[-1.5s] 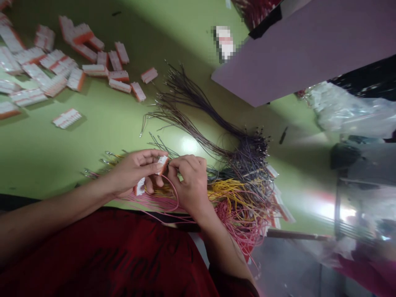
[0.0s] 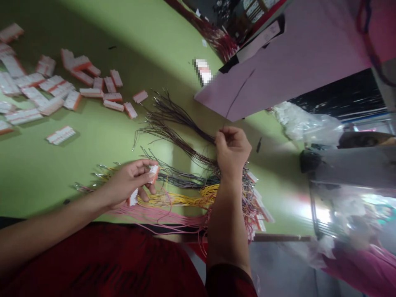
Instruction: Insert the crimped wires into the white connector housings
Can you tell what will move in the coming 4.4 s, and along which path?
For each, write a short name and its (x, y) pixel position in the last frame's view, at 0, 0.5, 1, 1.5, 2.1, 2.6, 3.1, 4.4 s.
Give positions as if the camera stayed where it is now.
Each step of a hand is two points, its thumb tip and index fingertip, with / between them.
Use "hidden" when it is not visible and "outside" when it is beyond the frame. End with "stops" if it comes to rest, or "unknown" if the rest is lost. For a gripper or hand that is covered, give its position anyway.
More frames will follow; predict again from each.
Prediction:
white and orange connector housing: (153, 173) (153, 171) (154, 170) (155, 171) (155, 171) (218, 182) hidden hidden
white and orange connector housing: (132, 197) (134, 196) (134, 194) (135, 195) (136, 196) (129, 187) (120, 176) (120, 184)
dark purple crimped wire: (234, 103) (166, 174) (163, 175) (161, 174) (159, 175) hidden hidden hidden
left hand: (160, 175)/(157, 167) (157, 173)/(158, 162) (158, 172)/(158, 162) (161, 174)/(158, 165) (159, 175)/(159, 166) (155, 171)/(155, 162) (122, 175)/(117, 164) (124, 189)/(123, 181)
right hand: (221, 131)/(218, 130) (171, 175)/(165, 179) (166, 175)/(164, 183) (158, 177)/(161, 183) (159, 177)/(159, 181) (213, 189)/(214, 171) (252, 232)/(241, 212) (150, 229)/(140, 230)

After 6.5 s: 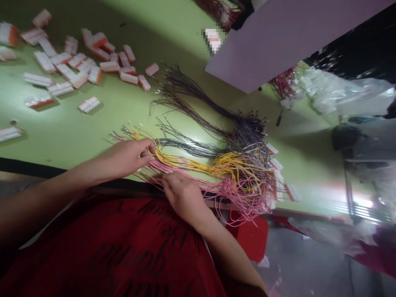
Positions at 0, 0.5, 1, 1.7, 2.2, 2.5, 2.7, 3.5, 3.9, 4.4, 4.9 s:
pink crimped wire: hidden (171, 195) (161, 184) (169, 190) (170, 190) (171, 192) (207, 203) (173, 188) (171, 181) (170, 182) (169, 176)
left hand: (152, 156)/(151, 155) (147, 166)/(151, 164) (146, 161)/(155, 164) (153, 166)/(154, 160) (150, 164)/(155, 166) (140, 147)/(139, 150) (138, 144)/(137, 147) (165, 161)/(164, 161) (163, 165)/(167, 153) (163, 165)/(162, 155) (170, 168)/(165, 161)
right hand: (167, 181)/(162, 185) (180, 174)/(179, 180) (173, 179)/(169, 184) (177, 171)/(175, 177) (178, 171)/(181, 181) (193, 182)/(187, 186) (210, 185)/(202, 184) (179, 175)/(170, 171) (176, 177)/(169, 179) (176, 178)/(170, 185) (171, 180)/(165, 185)

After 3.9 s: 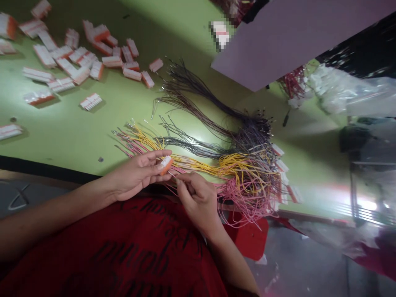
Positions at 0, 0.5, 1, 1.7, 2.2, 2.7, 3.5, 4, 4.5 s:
white and orange connector housing: (165, 165) (163, 164) (165, 168) (164, 172) (152, 184) (152, 184) (151, 182) (168, 186) (169, 159)
pink crimped wire: (174, 183) (173, 184) (172, 177) (168, 179) (179, 217) (178, 216) (177, 215) (186, 219) (196, 214)
yellow crimped wire: hidden hidden hidden hidden hidden (176, 161) (179, 147) (190, 167) (187, 164)
left hand: (166, 166)/(170, 153) (166, 166)/(165, 156) (173, 169)/(168, 162) (174, 174)/(166, 168) (158, 191)/(157, 182) unknown
right hand: (179, 179)/(172, 180) (179, 180)/(173, 187) (175, 182)/(168, 186) (168, 185)/(159, 189) unknown

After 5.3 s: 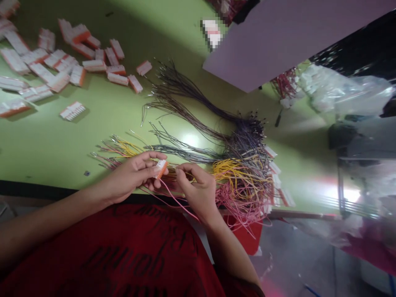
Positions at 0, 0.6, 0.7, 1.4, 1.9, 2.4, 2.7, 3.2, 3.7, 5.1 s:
white and orange connector housing: (161, 169) (163, 173) (162, 173) (165, 171) (163, 164) (162, 157) (161, 157) (162, 158) (164, 160) (167, 159)
pink crimped wire: (181, 205) (180, 207) (180, 207) (185, 206) (190, 196) (185, 186) (185, 189) (187, 193) (186, 191) (194, 189)
yellow crimped wire: (174, 170) (182, 177) (181, 176) (185, 176) (190, 172) (179, 170) (186, 166) (188, 165) hidden (187, 166)
grey crimped wire: hidden hidden hidden hidden (191, 153) (174, 158) (173, 157) (173, 155) (171, 157) hidden
left hand: (165, 167)/(164, 159) (168, 175)/(167, 167) (168, 174)/(167, 167) (170, 173)/(168, 164) (168, 165)/(166, 157) (169, 159)/(164, 150) (167, 156)/(163, 149) (168, 158)/(165, 151) (169, 161)/(167, 153) (171, 159)/(171, 151)
right hand: (179, 169)/(173, 173) (172, 169)/(168, 176) (172, 168)/(168, 175) (178, 166)/(174, 173) (199, 154)/(196, 160) (175, 158)/(170, 161) (180, 156)/(176, 162) (178, 156)/(175, 165) (174, 156)/(171, 165) unknown

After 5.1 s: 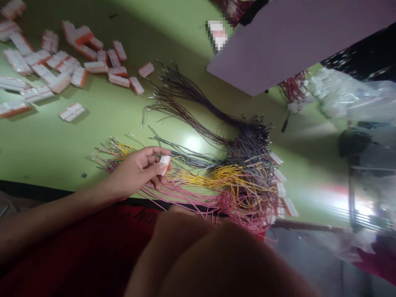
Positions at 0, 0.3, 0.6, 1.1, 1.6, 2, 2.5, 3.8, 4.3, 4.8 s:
white and orange connector housing: (165, 164) (164, 155) (162, 146) (163, 147) (163, 146) (164, 147) (164, 147) (168, 152) stops
pink crimped wire: (192, 196) (196, 191) (200, 186) (199, 186) (197, 189) (194, 187) (192, 187) (190, 193) stops
yellow crimped wire: (186, 172) (184, 163) (182, 156) hidden hidden hidden hidden hidden hidden hidden
brown crimped wire: hidden hidden (186, 129) (185, 143) (179, 144) (174, 124) (178, 149) (175, 151) stops
left hand: (169, 164)/(170, 156) (166, 148)/(172, 146) (168, 145)/(166, 138) (171, 145)/(166, 139) (168, 145)/(166, 138) (170, 146)/(168, 140) (168, 144)/(161, 125) (173, 151)/(173, 143) stops

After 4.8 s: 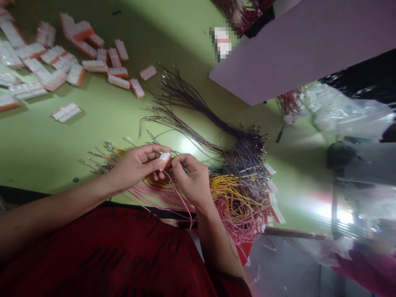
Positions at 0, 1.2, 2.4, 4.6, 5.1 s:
white and orange connector housing: (28, 91) (28, 91) (28, 91) (28, 91) (49, 108)
pink crimped wire: (186, 205) (194, 199) (191, 197) hidden hidden
dark purple crimped wire: hidden (211, 115) (174, 158) hidden hidden
left hand: (168, 162)/(169, 151) (166, 155)/(164, 146) (168, 154)/(167, 145) unknown
right hand: (174, 161)/(172, 167) (219, 119)/(212, 116) (180, 158)/(175, 165) unknown

